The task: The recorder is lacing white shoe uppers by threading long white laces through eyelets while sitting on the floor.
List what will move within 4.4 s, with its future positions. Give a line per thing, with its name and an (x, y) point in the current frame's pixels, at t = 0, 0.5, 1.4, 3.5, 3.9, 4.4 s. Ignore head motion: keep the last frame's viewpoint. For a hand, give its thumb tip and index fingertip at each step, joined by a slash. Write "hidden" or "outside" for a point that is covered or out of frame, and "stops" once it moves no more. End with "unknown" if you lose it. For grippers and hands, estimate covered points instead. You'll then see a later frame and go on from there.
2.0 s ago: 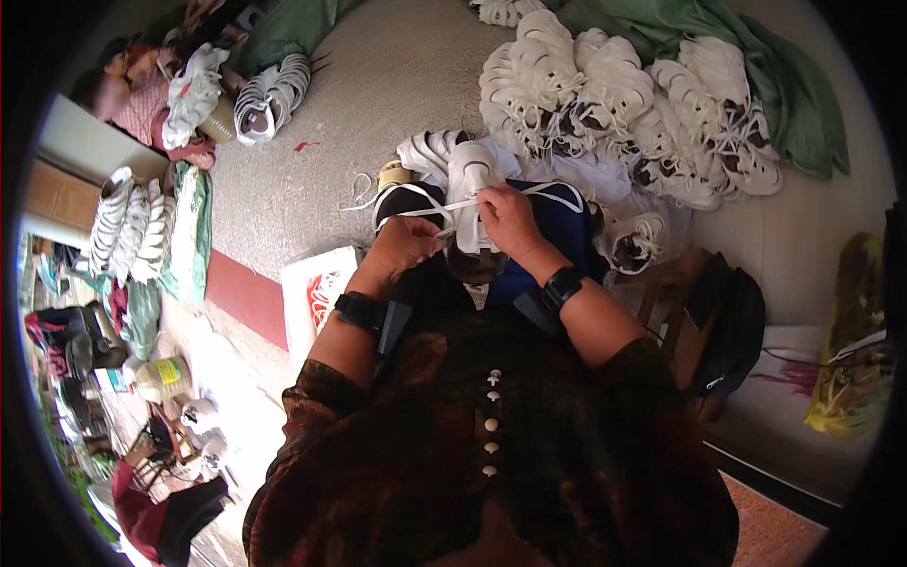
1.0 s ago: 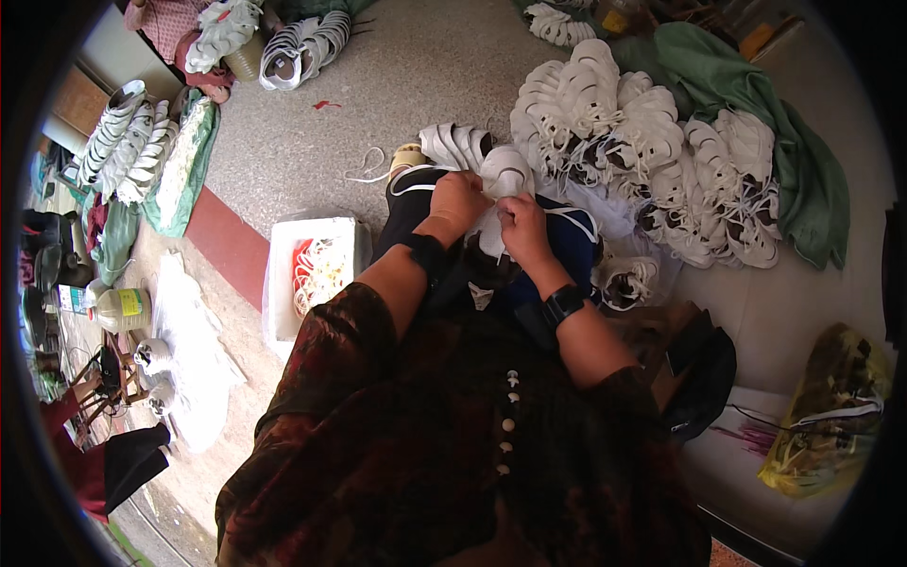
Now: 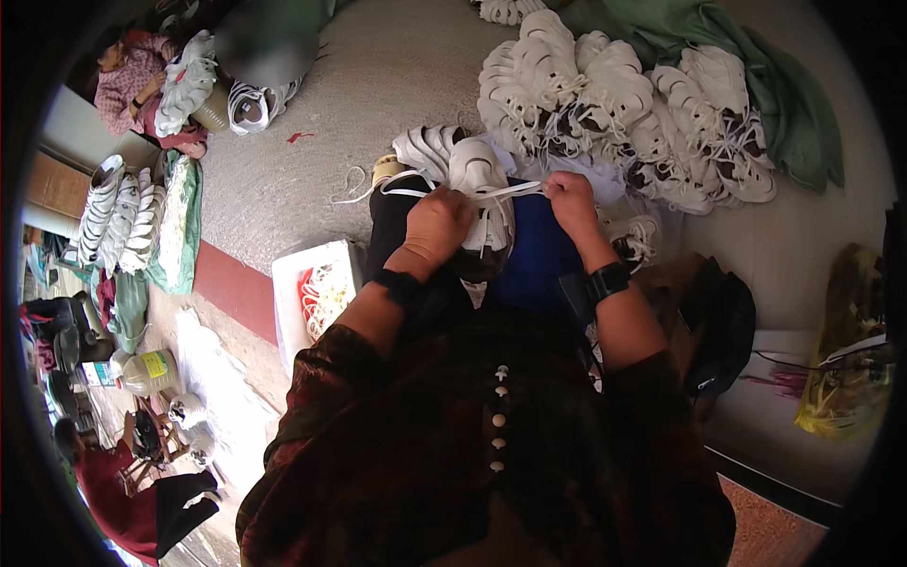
long white shoelace: (489, 194) (483, 201) (474, 201) (479, 206) (470, 207) (468, 211)
left hand: (475, 212)/(464, 207) (258, 237)/(254, 242) (450, 190)/(449, 186) (398, 241)/(397, 237) (430, 234)/(430, 225) (433, 227)/(437, 212)
right hand: (545, 187)/(545, 193) (719, 195)/(717, 199) (493, 176)/(492, 182) (554, 217)/(559, 204) (492, 202)/(484, 191) (483, 197)/(484, 198)

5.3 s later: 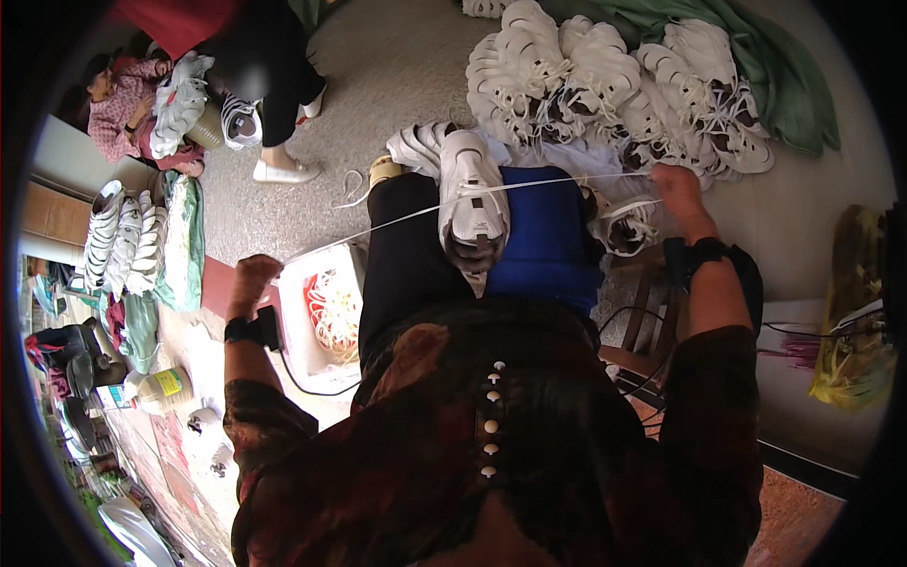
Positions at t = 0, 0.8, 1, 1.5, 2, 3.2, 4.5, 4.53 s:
white shoe upper: (472, 201) (472, 201) (475, 199) (472, 199) (472, 173) (472, 188) (471, 162) (472, 161)
long white shoelace: (475, 191) (475, 194) (478, 187) (476, 189) (495, 182) (463, 194) (459, 182) (460, 182)
left hand: (278, 266)/(279, 269) (385, 223)/(386, 230) (456, 205)/(453, 210) (450, 205)/(443, 212) (484, 200)/(481, 200) (451, 195)/(452, 199) (462, 209)/(457, 208) (463, 208)/(456, 206)
right hand: (658, 177)/(658, 176) (563, 210)/(566, 212) (498, 193)/(509, 199) (501, 193)/(501, 191) (495, 210)/(498, 208) (470, 210)/(470, 201) stops

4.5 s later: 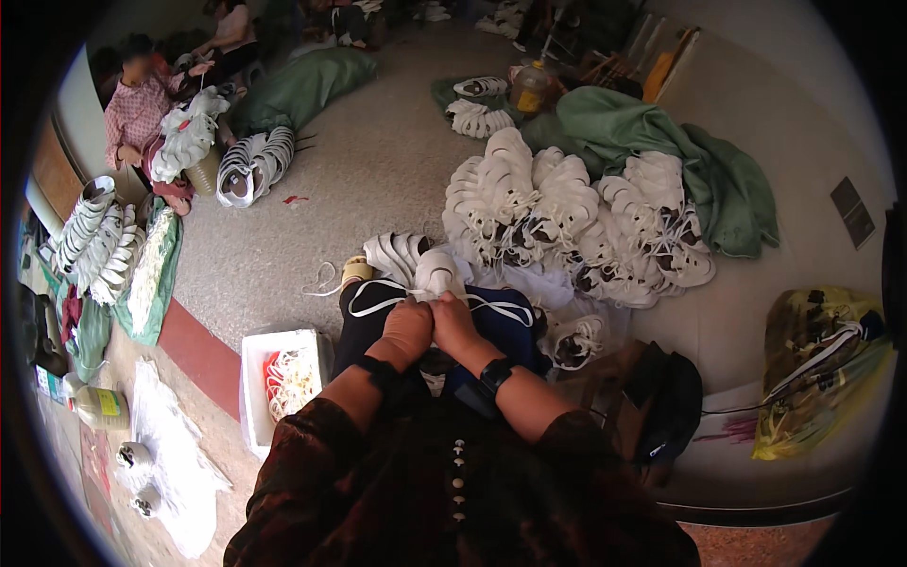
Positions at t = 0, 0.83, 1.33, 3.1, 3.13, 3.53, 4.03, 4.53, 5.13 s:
white shoe upper: (439, 278) (439, 311) stops
long white shoelace: (428, 295) (445, 303) (434, 305) (448, 301) (448, 301) (450, 301) (447, 303) stops
right hand: (433, 316)/(430, 312) (493, 291)/(494, 293) (456, 337)/(447, 323) (470, 308)/(468, 308) (470, 308)/(468, 308) (469, 309)/(467, 309) (455, 313)/(454, 315) (449, 313)/(443, 313) (450, 317)/(453, 319)

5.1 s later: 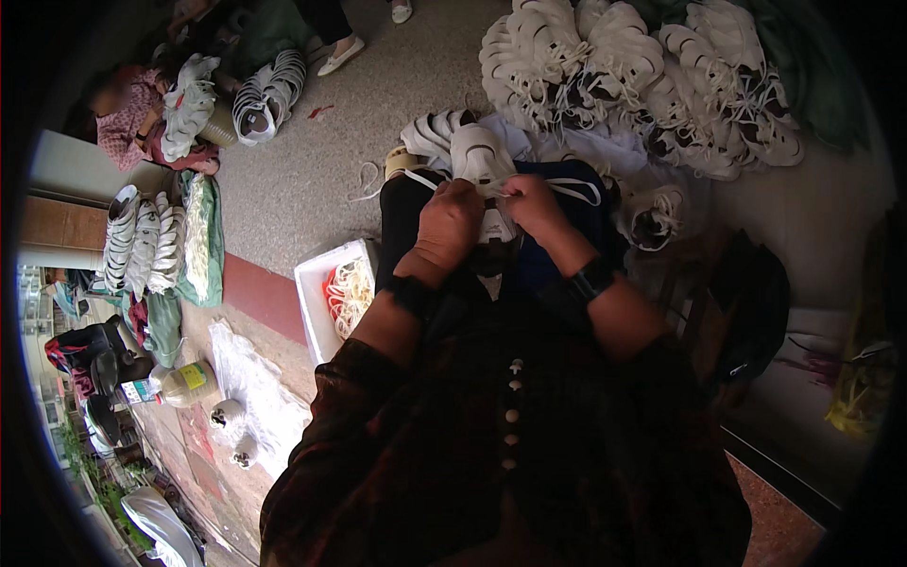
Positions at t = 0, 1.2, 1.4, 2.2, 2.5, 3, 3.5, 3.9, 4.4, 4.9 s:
left hand: (476, 206)/(476, 202) (485, 184)/(485, 187) (483, 183)/(483, 183) (484, 185)/(486, 185) (465, 208)/(465, 202) (471, 203)/(473, 201) (448, 178)/(451, 188) (277, 257)/(282, 256) (464, 196)/(460, 189) (474, 193)/(477, 195)
right hand: (502, 201)/(506, 203) (510, 198)/(510, 199) (508, 197)/(507, 199) (498, 200)/(499, 196) (504, 201)/(502, 197) (498, 196)/(503, 195) (545, 172)/(551, 183) (689, 188)/(695, 181) (515, 187)/(521, 188) (516, 171)/(515, 177)

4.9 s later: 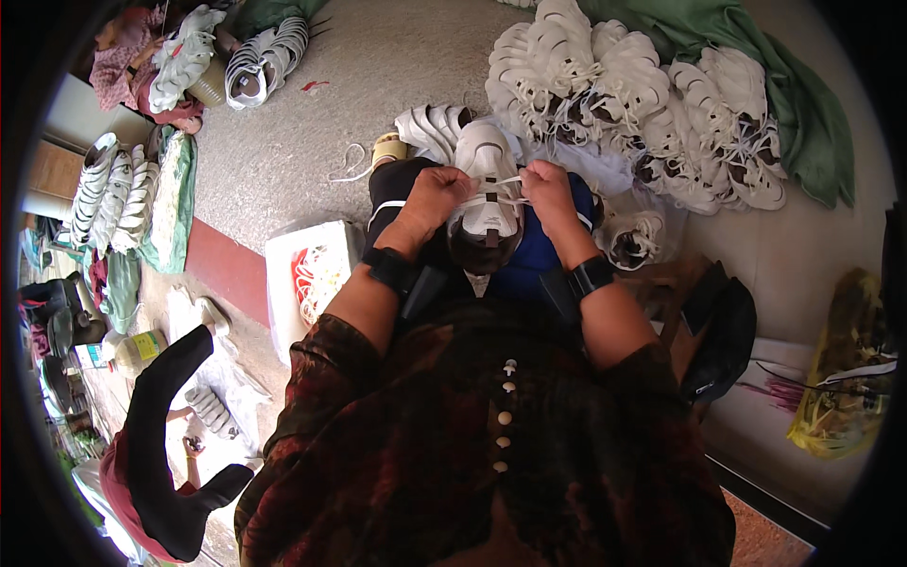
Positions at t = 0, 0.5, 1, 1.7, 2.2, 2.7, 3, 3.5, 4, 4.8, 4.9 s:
left hand: (473, 191)/(475, 193) (466, 184)/(455, 192) (381, 195)/(382, 191) (454, 231)/(471, 221) (456, 214)/(460, 197) (471, 208)/(470, 205) (471, 202)/(473, 197) (472, 201)/(477, 200) (473, 200)/(472, 197) (457, 201)/(450, 201) (450, 187)/(449, 188)
right hand: (516, 175)/(515, 181) (519, 188)/(523, 186) (598, 211)/(604, 203) (515, 242)/(509, 235) (512, 206)/(507, 195) (508, 201)/(510, 202) (506, 203)/(510, 203) (509, 209)/(511, 205) (514, 199)/(515, 195) stops

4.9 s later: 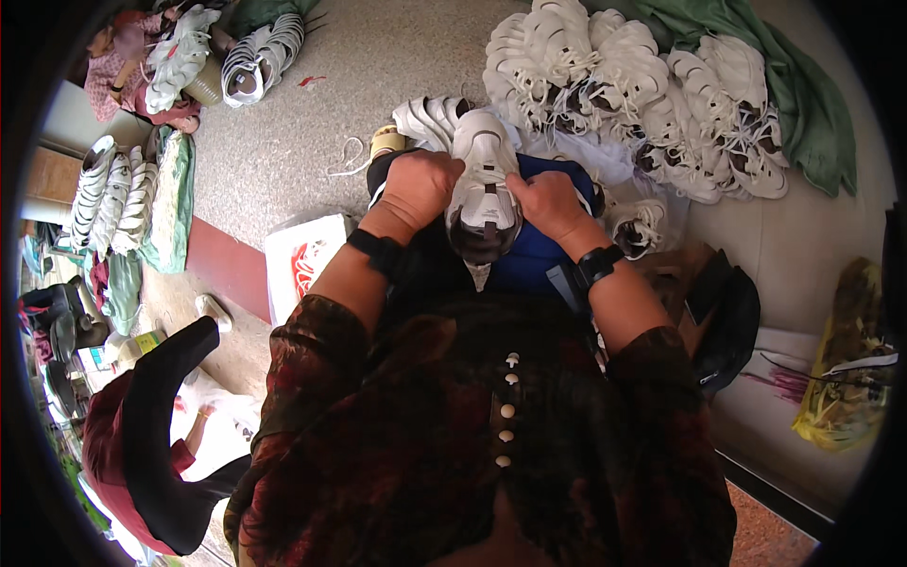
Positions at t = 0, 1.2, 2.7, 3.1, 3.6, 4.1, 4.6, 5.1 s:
white shoe upper: (483, 186) (489, 182) (482, 182) (482, 182) (482, 182) (479, 185) (483, 179) (480, 151)
left hand: (450, 175)/(449, 176) (476, 189)/(474, 186) (340, 225)/(342, 223) (279, 248)/(279, 249) (276, 279)/(272, 285) (447, 196)/(444, 199) (460, 203)/(454, 209) (512, 204)/(508, 204)
right hand: (519, 190)/(515, 186) (511, 183)/(511, 181) (617, 193)/(620, 196) (715, 206)/(717, 207) (681, 216)/(684, 220) (520, 197)/(533, 202) (520, 189)/(528, 193) (523, 189)/(527, 195)

